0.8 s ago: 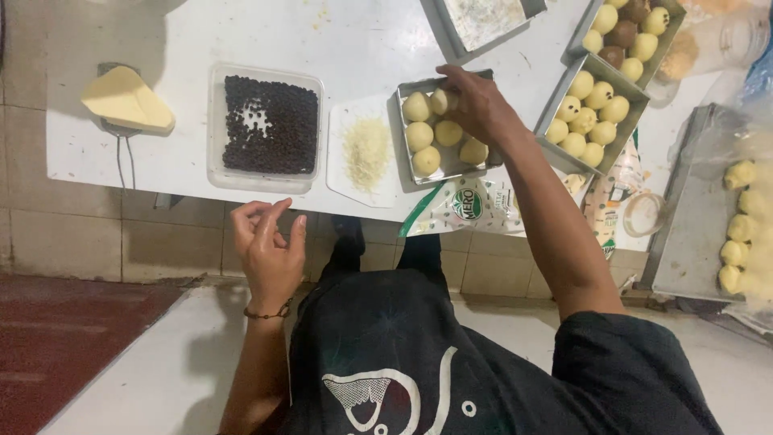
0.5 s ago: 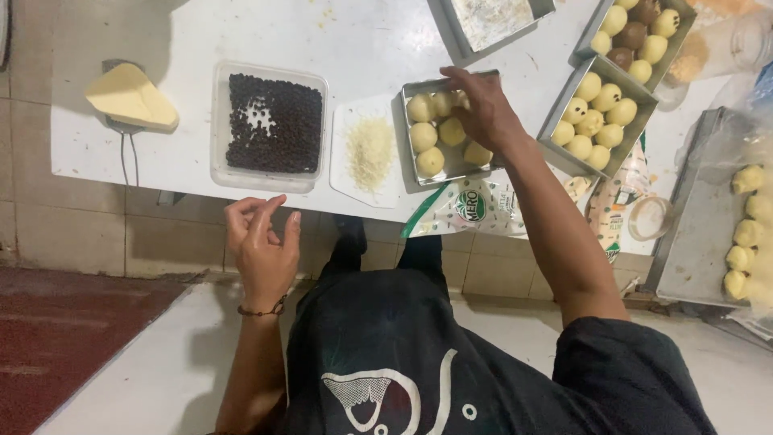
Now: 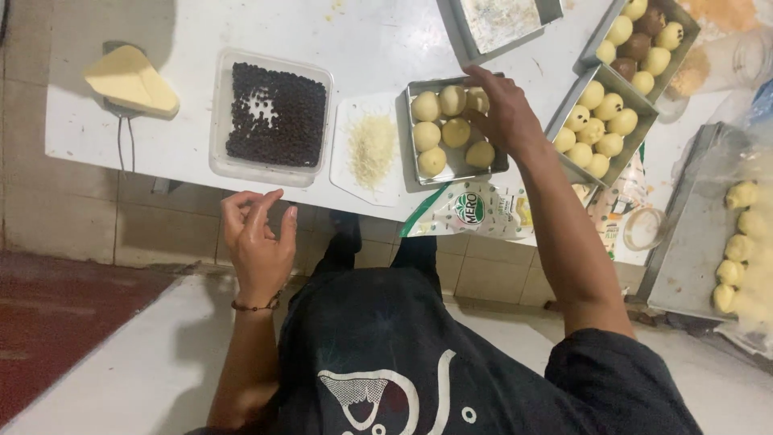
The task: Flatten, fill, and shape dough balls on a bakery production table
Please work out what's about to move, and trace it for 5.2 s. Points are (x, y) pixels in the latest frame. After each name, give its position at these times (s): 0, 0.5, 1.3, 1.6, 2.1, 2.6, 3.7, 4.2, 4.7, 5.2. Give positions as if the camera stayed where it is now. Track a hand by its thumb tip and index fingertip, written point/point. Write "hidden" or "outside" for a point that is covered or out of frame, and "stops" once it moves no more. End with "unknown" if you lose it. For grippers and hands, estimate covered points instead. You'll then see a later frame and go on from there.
pale yellow dough piece: (742, 195) (742, 195) (742, 195) (742, 195) (719, 191) (753, 239) (642, 266) (588, 301) (574, 327) (613, 335)
left hand: (290, 209)/(283, 192) (283, 217)/(275, 203) (284, 226)/(273, 213) (352, 220)/(350, 209) (538, 251)/(536, 241) (677, 260)/(672, 245) (627, 281)/(599, 238) (559, 304)/(553, 274) (558, 323)/(556, 297) (598, 353)/(621, 312)
right hand: (464, 115)/(463, 70) (431, 114)/(413, 87) (423, 116)/(417, 121) (470, 145)/(474, 129) (699, 183)/(729, 211) (722, 230)/(736, 229) (612, 282)/(617, 228) (552, 307)/(570, 266) (589, 330)/(575, 300) (591, 330)/(592, 321)

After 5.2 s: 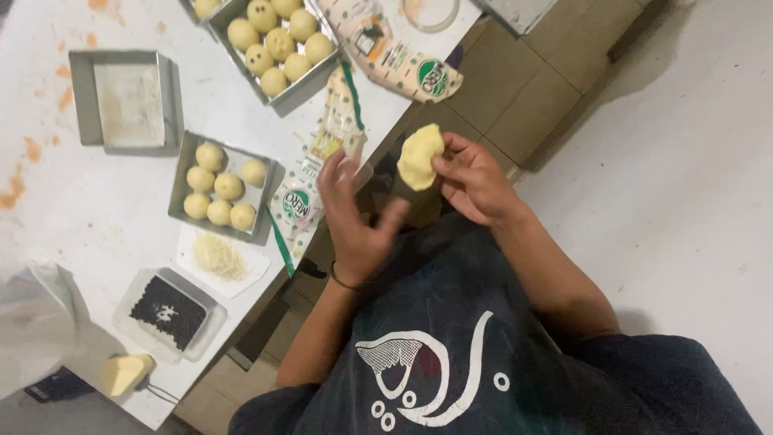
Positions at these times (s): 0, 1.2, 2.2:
pale yellow dough piece: (420, 157) (508, 77) (487, 86)
filling piping bag with orange label: (386, 51) (377, 39) (395, 66)
left hand: (405, 199)/(360, 160) (405, 58)/(403, 60) (430, 81)/(438, 69)
right hand: (431, 160)/(429, 150) (490, 95)/(483, 100) (488, 93)/(482, 91)

